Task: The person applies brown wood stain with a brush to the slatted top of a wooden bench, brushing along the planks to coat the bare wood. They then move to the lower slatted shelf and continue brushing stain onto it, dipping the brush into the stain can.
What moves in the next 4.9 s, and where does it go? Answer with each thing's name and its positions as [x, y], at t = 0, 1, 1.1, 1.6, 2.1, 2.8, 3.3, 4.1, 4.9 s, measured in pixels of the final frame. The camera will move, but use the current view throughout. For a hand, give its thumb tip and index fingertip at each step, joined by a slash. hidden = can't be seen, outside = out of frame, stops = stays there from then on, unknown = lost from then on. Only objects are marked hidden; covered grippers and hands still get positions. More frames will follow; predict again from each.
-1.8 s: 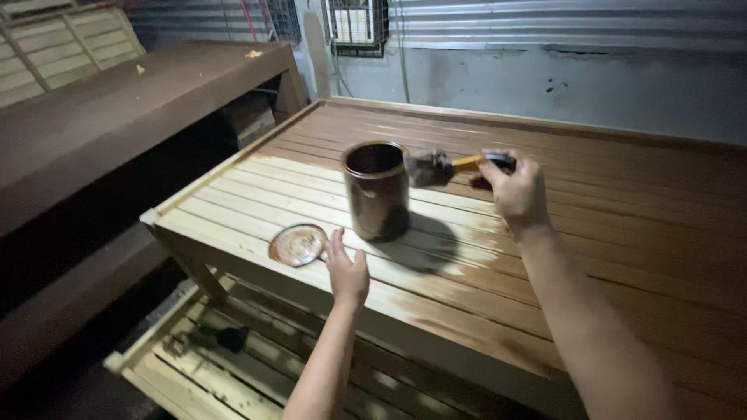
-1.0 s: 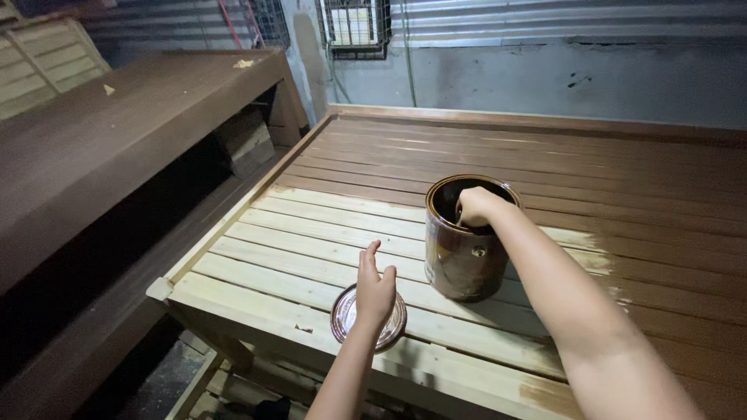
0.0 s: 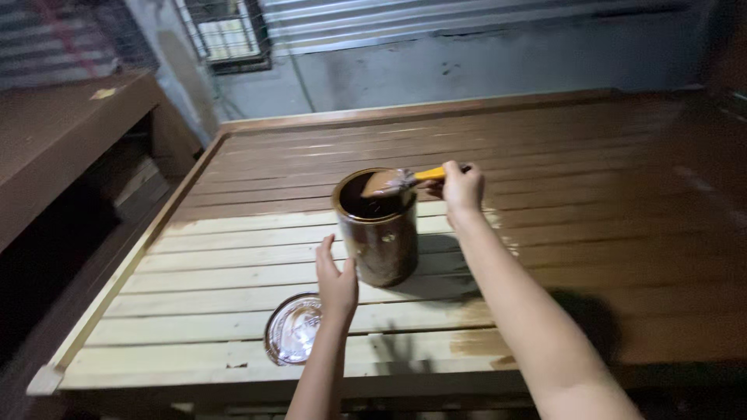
paintbrush with yellow handle: [409, 180] [614, 274] [654, 301] [672, 364] outside [643, 384] outside outside outside
left hand: [349, 258]/[331, 235] [478, 278]/[458, 251] [513, 288]/[495, 258] [572, 332]/[551, 303] [555, 350]/[534, 318] [542, 360]/[523, 329] [613, 372]/[592, 341] [634, 401]/[610, 367] [662, 396]/[640, 361]
right hand: [443, 163]/[441, 170] [680, 315]/[651, 284] [716, 348]/[681, 315] [689, 384]/[687, 374] outside [647, 403]/[656, 398] outside outside outside

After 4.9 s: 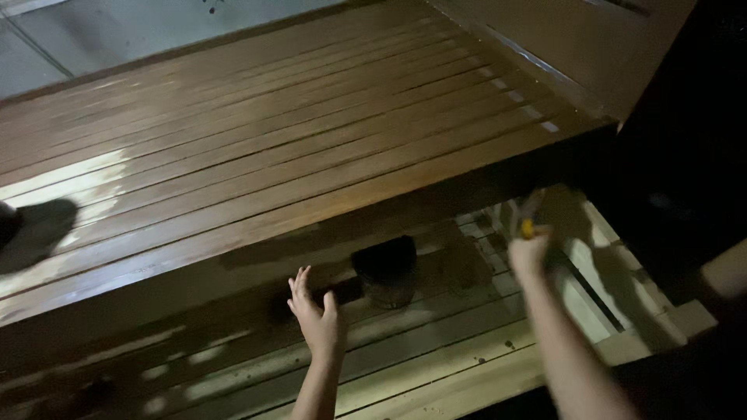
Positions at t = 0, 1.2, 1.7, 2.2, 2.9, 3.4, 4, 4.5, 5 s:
paintbrush with yellow handle: [528, 222] [450, 250] [393, 258] [494, 225] [444, 232] [525, 204] [497, 222] [517, 221] [588, 206]
left hand: [328, 293]/[308, 268] [312, 305]/[290, 280] [288, 310]/[266, 286] [313, 290]/[291, 268] [316, 299]/[291, 276] [353, 284]/[331, 260] [339, 293]/[315, 269] [355, 285]/[333, 260] [338, 290]/[317, 266]
right hand: [518, 230]/[530, 220] [456, 259]/[454, 260] [395, 273]/[400, 269] [495, 230]/[506, 224] [434, 242]/[445, 230] [533, 214]/[541, 204] [488, 237]/[510, 213] [524, 226]/[527, 216] [594, 222]/[611, 207]

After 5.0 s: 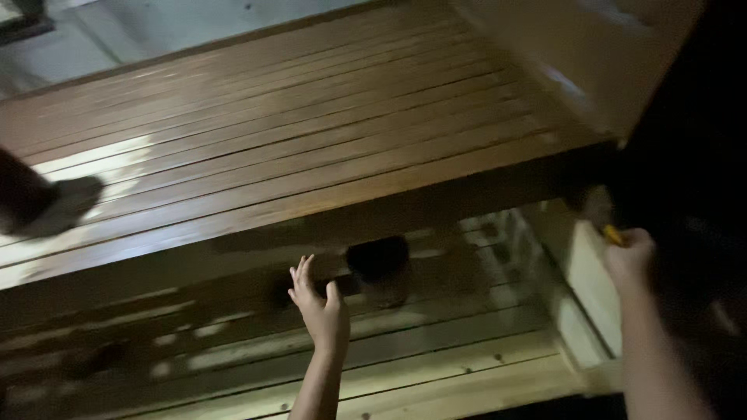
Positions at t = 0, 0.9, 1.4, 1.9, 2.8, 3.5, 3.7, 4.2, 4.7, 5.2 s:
paintbrush with yellow handle: [601, 224] [434, 247] [611, 196] [417, 233] [611, 180] [596, 209] [622, 175] [616, 210] [659, 170] [639, 199]
left hand: [330, 283]/[312, 258] [341, 286]/[322, 260] [365, 270]/[347, 244] [340, 272]/[321, 246] [381, 258]/[365, 233] [375, 260]/[359, 234] [369, 260]/[354, 234] [371, 253]/[353, 226] [379, 256]/[363, 230] [389, 256]/[373, 229]
right hand: [606, 241]/[627, 227] [441, 258]/[442, 252] [609, 219]/[622, 208] [427, 251]/[430, 245] [604, 207]/[619, 204] [586, 222]/[616, 207] [608, 203]/[630, 194] [614, 227]/[638, 214] [658, 202]/[674, 178] [648, 229]/[659, 201]

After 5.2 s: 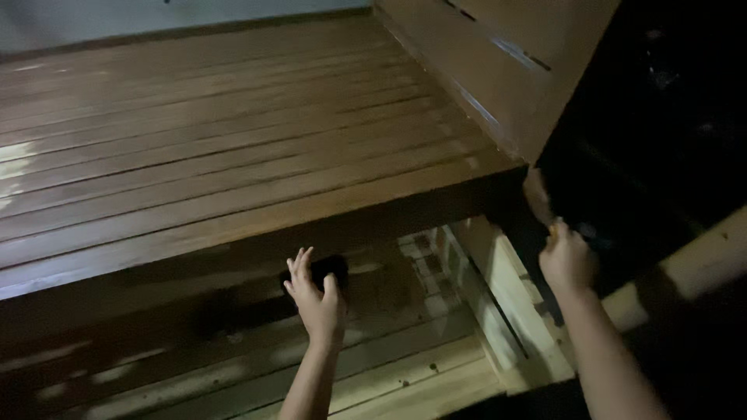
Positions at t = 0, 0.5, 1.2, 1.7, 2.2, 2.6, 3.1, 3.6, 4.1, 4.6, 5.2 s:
paintbrush with yellow handle: [546, 213] [561, 197] [528, 193] [481, 218] [324, 264] [521, 190] [359, 231] [528, 182] [246, 285] [354, 241] [388, 250]
left hand: [327, 275]/[310, 248] [318, 276]/[300, 248] [326, 275]/[309, 247] [277, 294]/[256, 266] [253, 311]/[230, 285] [281, 294]/[259, 267] [275, 287]/[255, 259] [285, 286]/[263, 259] [209, 318]/[180, 293] [159, 351]/[131, 322] [165, 347]/[138, 321]
right hand: [554, 240]/[561, 216] [559, 228]/[568, 212] [527, 208]/[538, 205] [474, 224]/[488, 224] [332, 285]/[332, 286] [522, 210]/[532, 205] [377, 251]/[377, 242] [531, 198]/[536, 189] [260, 301]/[267, 296] [363, 248]/[373, 243] [392, 255]/[396, 258]

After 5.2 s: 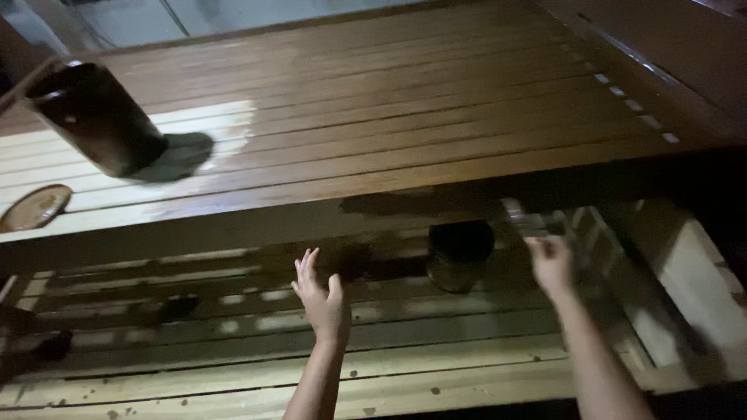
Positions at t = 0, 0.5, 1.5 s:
paintbrush with yellow handle: [524, 228] [414, 232] [439, 235]
left hand: [333, 276]/[316, 250] [344, 279]/[327, 253] [382, 271]/[367, 243]
right hand: [529, 233]/[531, 236] [413, 247]/[419, 247] [439, 254]/[443, 254]

